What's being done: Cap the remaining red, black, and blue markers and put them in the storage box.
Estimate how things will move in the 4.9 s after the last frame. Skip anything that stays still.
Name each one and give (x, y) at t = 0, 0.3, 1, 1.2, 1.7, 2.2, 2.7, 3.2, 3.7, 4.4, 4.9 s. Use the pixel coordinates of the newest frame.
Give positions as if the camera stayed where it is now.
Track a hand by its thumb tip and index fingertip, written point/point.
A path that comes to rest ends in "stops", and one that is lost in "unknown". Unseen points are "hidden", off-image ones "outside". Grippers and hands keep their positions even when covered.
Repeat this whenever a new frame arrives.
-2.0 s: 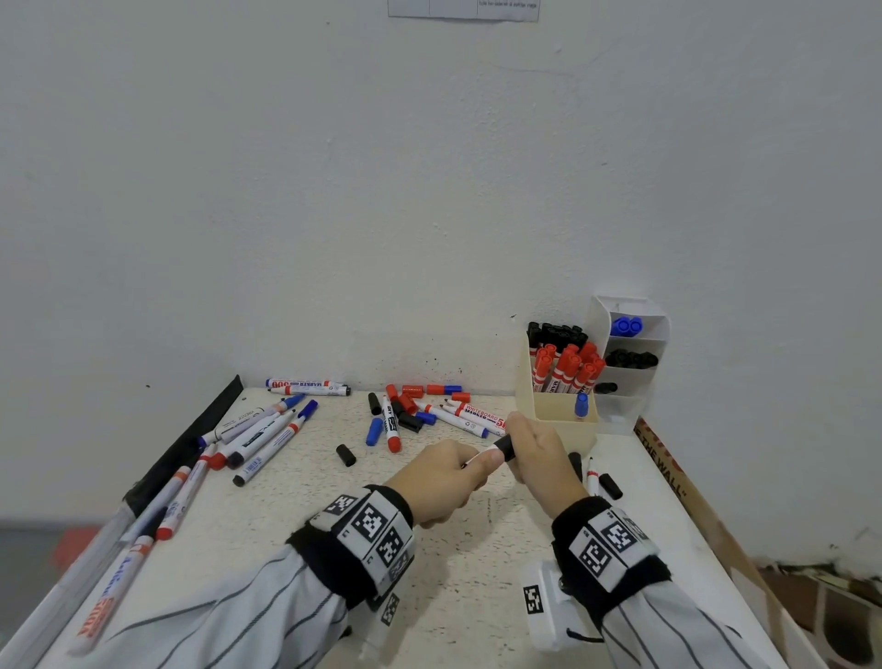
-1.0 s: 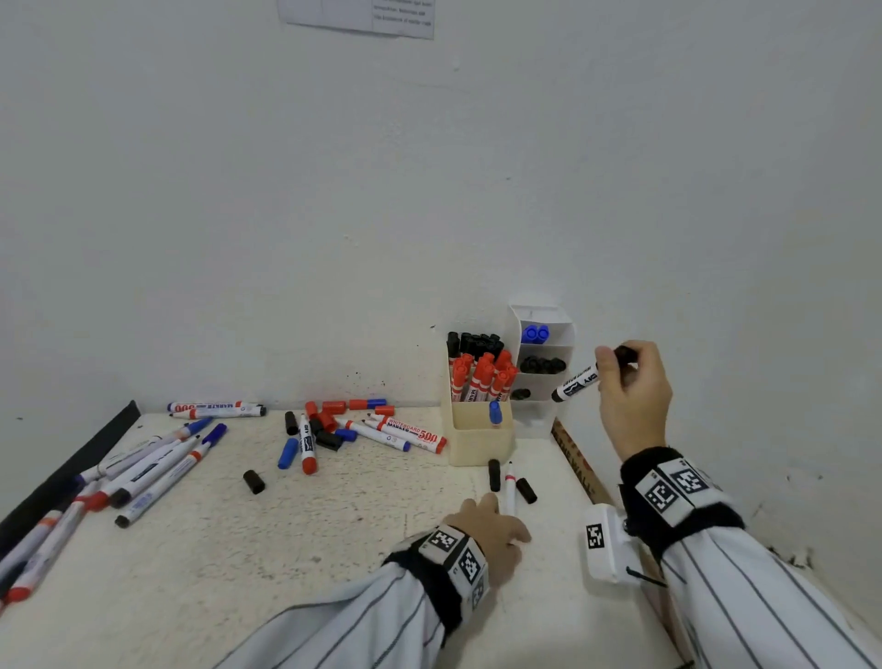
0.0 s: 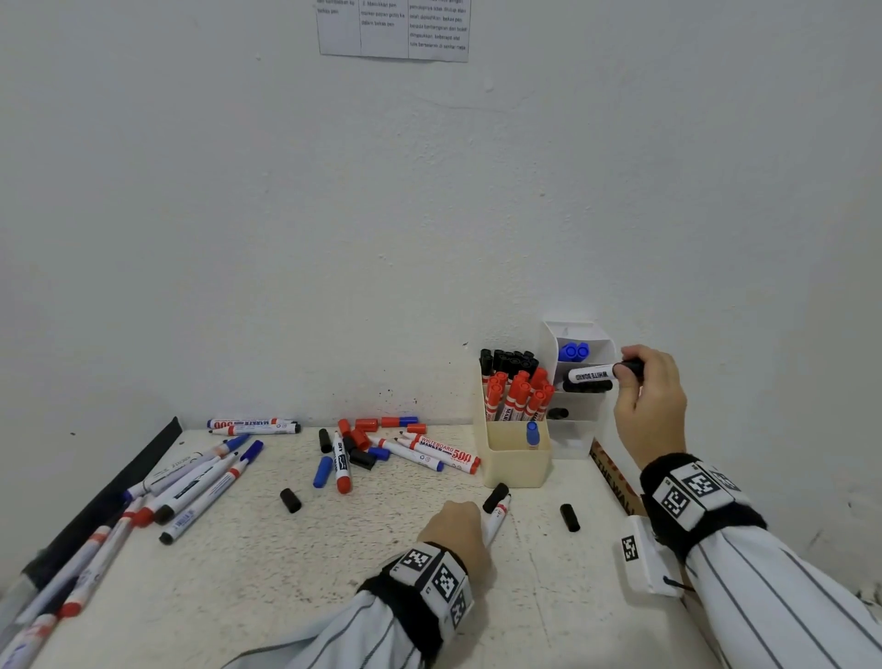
black whiteboard marker: (604, 372) (584, 379) hidden hidden hidden hidden hidden hidden hidden hidden hidden
black marker with red band: (493, 524) (479, 525) (424, 517) (405, 498) (408, 508) (360, 526) (329, 514) (346, 521) (357, 520) (368, 519) (376, 511)
black marker cap: (495, 498) (495, 498) (495, 498) (495, 498) (501, 616) (494, 559) (414, 462) (393, 468) stops
black marker cap: (569, 517) (569, 517) (569, 517) (569, 517) (569, 517) (569, 517) (569, 517) (502, 499) (427, 479) (408, 491) (397, 487)
left hand: (483, 556)/(473, 520) (469, 555)/(458, 532) (422, 540)/(405, 528) (398, 520)/(393, 523) (398, 523)/(400, 549) (367, 534)/(365, 549) (314, 524)/(318, 527) (332, 529)/(339, 528) (344, 530)/(353, 521) (373, 521)/(374, 516) (371, 511)/(385, 537)
right hand: (627, 369)/(624, 357) (595, 377)/(596, 360) (574, 379)/(571, 385) (578, 387)/(572, 379) (517, 648)/(510, 607) (493, 552)/(481, 546) (429, 482)/(418, 462) (569, 510)/(568, 499) (429, 487)/(428, 468) (408, 457)/(424, 496) (396, 457)/(406, 491)

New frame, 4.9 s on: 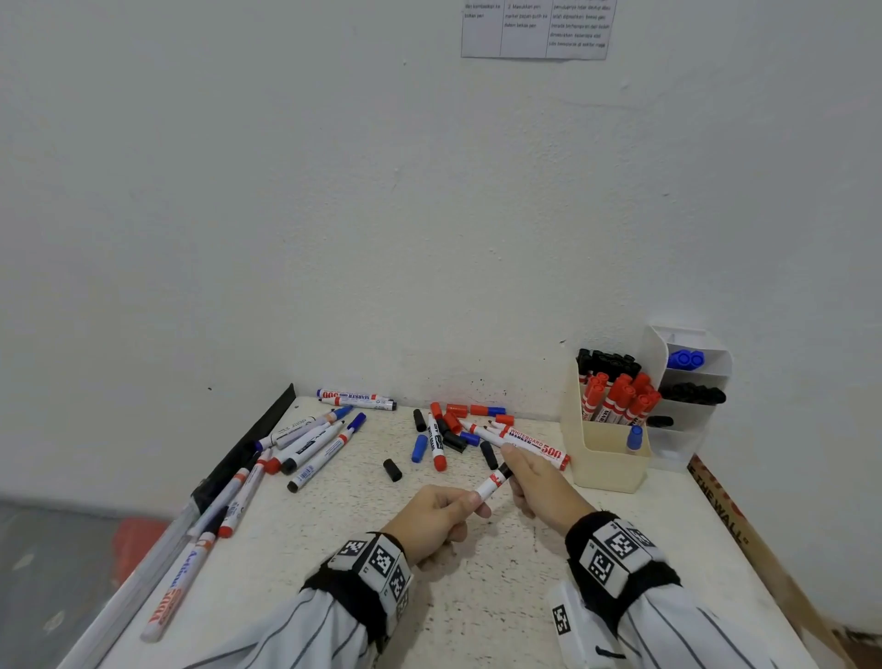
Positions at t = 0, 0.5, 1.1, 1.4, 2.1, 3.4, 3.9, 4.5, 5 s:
black marker with red band: (485, 490) (525, 405) (601, 352) (590, 355) hidden hidden hidden hidden hidden
black marker cap: (506, 470) (553, 375) (619, 322) (600, 330) hidden hidden hidden hidden hidden
red whiteboard marker: (436, 443) (436, 443) (433, 426) (433, 428) (423, 424) (367, 432) (395, 447) stops
blue marker cap: (419, 448) (419, 448) hidden hidden hidden (469, 441) (491, 419) hidden hidden
left hand: (477, 490)/(489, 515) (462, 440)/(470, 443) (447, 447)/(439, 446) (439, 450)/(437, 433) (433, 440)/(421, 445) (366, 441)/(368, 446) (389, 455)/(392, 456) stops
right hand: (501, 443)/(509, 476) (554, 366)/(547, 368) (614, 324)/(605, 325) (595, 330)/(596, 329) (575, 366)/(583, 356) (465, 449)/(456, 444) (497, 418)/(491, 410) (450, 412)/(445, 404) (458, 410)/(451, 405)

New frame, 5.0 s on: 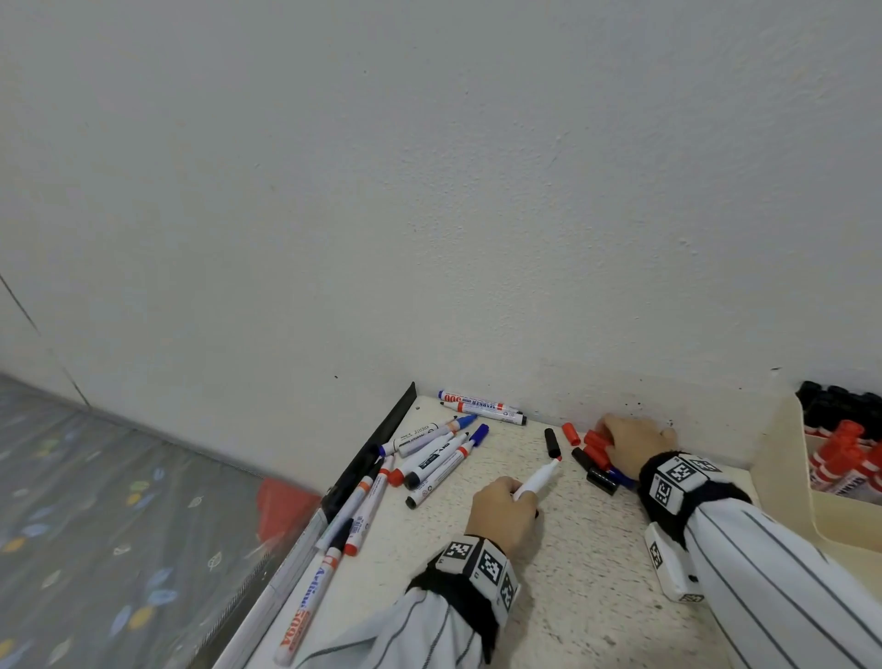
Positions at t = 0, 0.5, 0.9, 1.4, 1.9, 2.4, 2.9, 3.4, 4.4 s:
red whiteboard marker: (536, 481) (536, 479) (558, 480) (610, 504) (630, 527) (645, 527) (646, 534) (661, 539) (688, 545)
red marker cap: hidden (632, 406) (650, 440) (670, 491) (686, 521) (702, 521) (696, 526) (715, 533) (717, 536)
left hand: (528, 493)/(529, 489) (532, 486)/(531, 479) (551, 486)/(553, 478) (608, 517)/(610, 496) (638, 528)/(636, 505) (651, 527)/(651, 508) (654, 543)/(655, 516) (673, 542)/(670, 529) (707, 547)/(693, 576)
right hand: (606, 438)/(596, 428) (623, 413)/(621, 393) (654, 450)/(642, 432) (672, 499)/(664, 475) (688, 500)/(679, 502) (710, 507)/(689, 498) (703, 515)/(682, 499) (721, 488)/(719, 543) (722, 503)/(736, 540)

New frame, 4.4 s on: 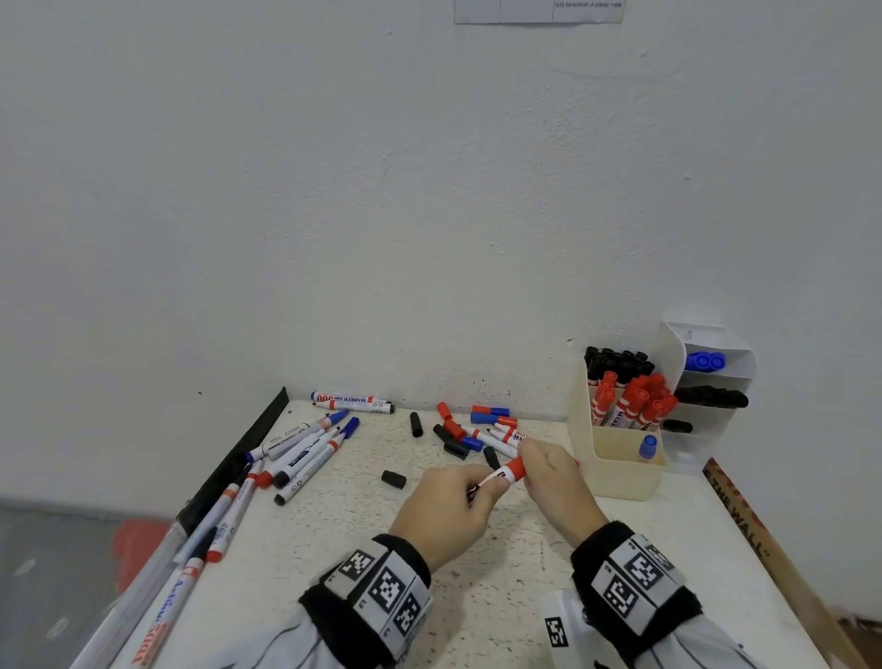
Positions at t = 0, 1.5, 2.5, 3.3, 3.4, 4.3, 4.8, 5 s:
red whiteboard marker: (496, 479) (417, 441) (718, 372) (786, 357) (754, 364) (735, 363) (726, 363) (726, 363)
red marker cap: (517, 468) (431, 394) (758, 343) (829, 361) (788, 365) (751, 364) (733, 364) (733, 364)
black Artline marker: (170, 608) hidden (401, 480) (415, 486) (415, 486) (396, 491) (346, 484) (354, 490)
left hand: (504, 475)/(499, 500) (198, 565)/(197, 546) (410, 471)/(395, 462) (422, 481)/(414, 476) (422, 481)/(413, 474) (405, 466)/(396, 462) (354, 472)/(355, 464) (360, 485)/(365, 475)
right hand: (522, 443)/(526, 467) (411, 391)/(419, 397) (736, 338)/(746, 334) (822, 359)/(807, 351) (776, 369)/(766, 358) (718, 318)/(703, 308) (488, 468)/(478, 463) (491, 477)/(483, 482)

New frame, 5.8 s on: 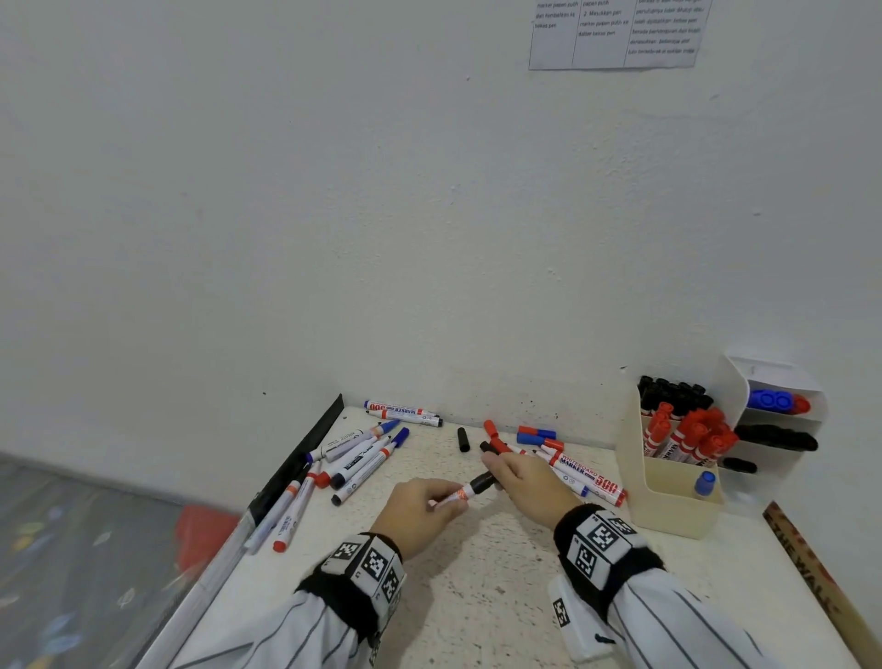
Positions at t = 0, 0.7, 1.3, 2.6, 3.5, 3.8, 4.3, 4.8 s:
black Artline marker: (458, 497) (477, 484) (680, 463) (743, 466) stops
black marker with red band: (364, 473) (364, 473) (382, 455) (382, 459) (376, 472) (382, 481) (420, 487) (451, 484)
short black marker cap: (443, 491) (443, 491) (443, 491) (443, 491) (443, 491) (443, 499) (468, 462) (477, 470)
left hand: (464, 499)/(471, 487) (487, 477)/(494, 496) (391, 475)/(379, 456) (386, 449)/(373, 463) (374, 482)/(375, 493) (373, 488)/(370, 490) (411, 492)/(417, 485) (449, 484)/(454, 481)
right hand: (481, 454)/(492, 485) (494, 443)/(498, 473) (697, 390)/(690, 402) (755, 475)/(755, 456) (470, 475)/(454, 457) (437, 507)/(427, 492) (465, 464)/(454, 450) (471, 439)/(480, 477)

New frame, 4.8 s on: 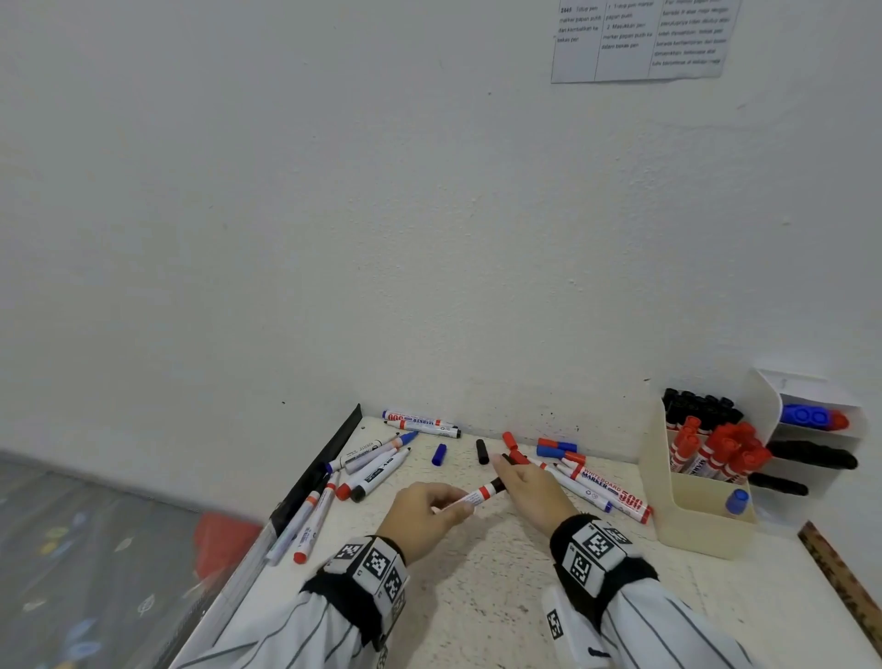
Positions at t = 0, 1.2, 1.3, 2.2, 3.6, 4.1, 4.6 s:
black marker with red band: (473, 498) (519, 489) (548, 476) (743, 372) (742, 359) (725, 388) (708, 397)
short black marker cap: (499, 484) (559, 461) (583, 443) (770, 345) (775, 317) (749, 352) (719, 365)
black whiteboard marker: (380, 473) (388, 470) (393, 464) (401, 467) (422, 474) (430, 474) (429, 473)
left hand: (470, 498)/(475, 495) (427, 490)/(415, 479) (408, 493)/(397, 480) (393, 471)/(385, 461) (426, 478)/(416, 488) (431, 477)/(421, 479) (431, 478)/(420, 478)
right hand: (492, 452)/(502, 491) (560, 440)/(565, 467) (585, 425)/(587, 447) (765, 345)/(760, 340) (772, 322)/(765, 301) (751, 356)/(737, 343) (719, 371)/(709, 356)

